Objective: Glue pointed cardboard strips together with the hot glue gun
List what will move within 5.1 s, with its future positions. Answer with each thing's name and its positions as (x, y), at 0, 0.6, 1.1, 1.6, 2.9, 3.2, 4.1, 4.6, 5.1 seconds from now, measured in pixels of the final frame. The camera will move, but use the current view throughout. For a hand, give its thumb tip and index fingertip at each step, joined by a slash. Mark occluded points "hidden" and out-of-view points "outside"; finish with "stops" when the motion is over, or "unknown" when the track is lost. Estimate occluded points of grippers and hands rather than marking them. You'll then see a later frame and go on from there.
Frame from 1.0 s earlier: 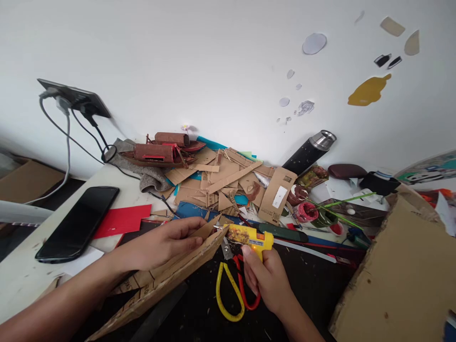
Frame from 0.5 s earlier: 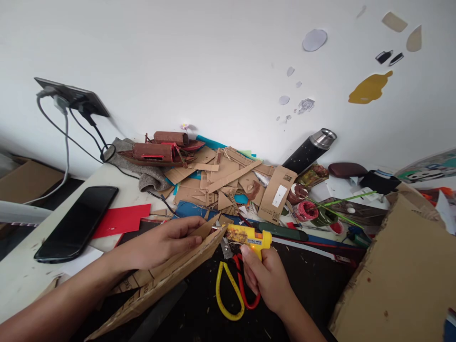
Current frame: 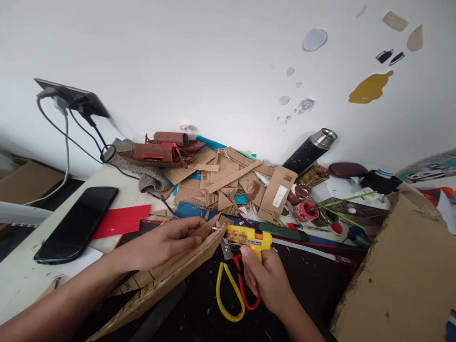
pointed cardboard strip assembly (boat hull): (165, 276) (164, 278) (140, 253) (147, 259) (194, 310) (193, 311) (190, 316) (190, 319) (190, 311)
yellow hot glue gun: (249, 237) (249, 237) (230, 251) (207, 246) (227, 293) (227, 293) (227, 293) hidden hidden
left hand: (205, 239)/(212, 235) (205, 238)/(211, 233) (177, 196)/(184, 189) (179, 209)/(189, 185) (227, 255)/(220, 249) (224, 251)/(220, 244) (220, 248)/(217, 246) (220, 250)/(218, 248) (217, 246)/(216, 242)
right hand: (240, 244)/(254, 283) (241, 243)/(252, 280) (223, 260)/(225, 258) (206, 257)/(209, 237) (235, 262)/(232, 258) (240, 266)/(233, 259) (238, 268)/(232, 260) (238, 268)/(230, 259) (222, 268)/(223, 270)

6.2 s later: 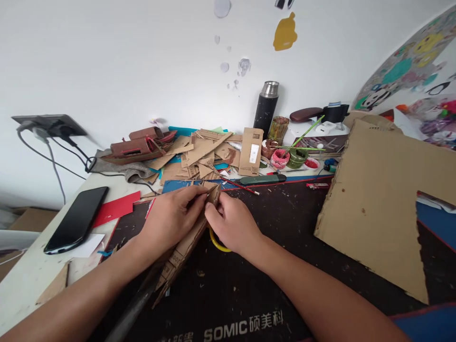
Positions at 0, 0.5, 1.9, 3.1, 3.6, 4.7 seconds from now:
pointed cardboard strip assembly (boat hull): (185, 246) (190, 251) (189, 257) (191, 257) (191, 258) (194, 260)
left hand: (205, 196)/(209, 194) (209, 195)/(214, 200) (212, 193)/(221, 186) (210, 191)/(215, 192) (209, 191)/(215, 193) (210, 189)/(216, 188)

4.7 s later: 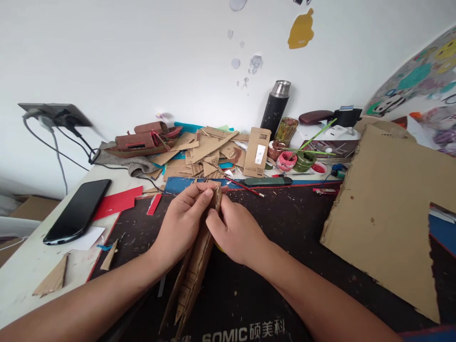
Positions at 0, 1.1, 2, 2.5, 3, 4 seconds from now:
pointed cardboard strip assembly (boat hull): (195, 261) (197, 263) (197, 261) (200, 256) (204, 258) (199, 267)
left hand: (216, 189)/(221, 187) (217, 188)/(219, 178) (215, 189)/(220, 178) (221, 187)/(212, 202) (222, 199)/(224, 198) (214, 207)/(216, 207)

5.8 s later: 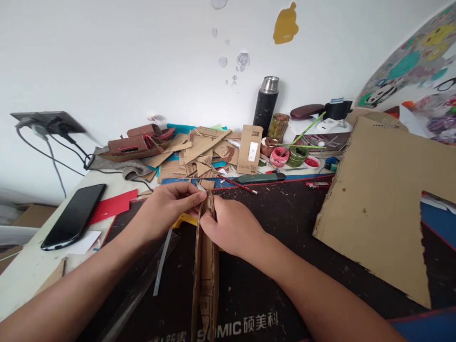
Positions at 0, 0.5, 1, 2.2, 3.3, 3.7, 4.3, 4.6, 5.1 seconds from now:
pointed cardboard strip assembly (boat hull): (206, 267) (208, 266) (210, 262) (207, 268) (206, 269) (206, 269) (201, 267) (199, 266) (197, 267)
left hand: (211, 194)/(205, 203) (209, 201)/(207, 199) (209, 202)/(205, 200) (209, 198)/(213, 197) (210, 205)/(209, 201) (209, 204)/(210, 201) (204, 202)/(210, 200) stops
right hand: (205, 213)/(210, 213) (207, 211)/(210, 211) (211, 207)/(214, 209) (208, 212)/(210, 214) (208, 214)/(211, 216) (208, 212)/(210, 216) (206, 211)/(202, 208) stops

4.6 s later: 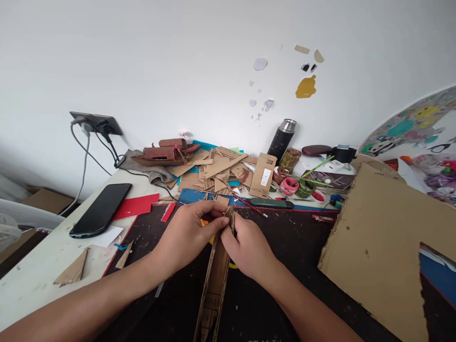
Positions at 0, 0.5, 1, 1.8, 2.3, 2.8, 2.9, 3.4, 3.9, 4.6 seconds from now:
left hand: (227, 217)/(234, 215) (226, 217)/(233, 216) (229, 217)/(234, 216) (228, 215)/(233, 215) (229, 220)/(233, 215) (229, 219)/(235, 214) (228, 219)/(235, 213) (229, 218)/(237, 215) (232, 217)/(231, 202) (235, 221)/(235, 210)
right hand: (223, 225)/(217, 220) (223, 224)/(217, 219) (223, 224)/(216, 218) (222, 222)/(215, 222) (223, 222)/(214, 218) (223, 223)/(217, 222) (223, 223)/(217, 223) (223, 223)/(219, 225) (224, 222)/(223, 227) (226, 222)/(226, 225)

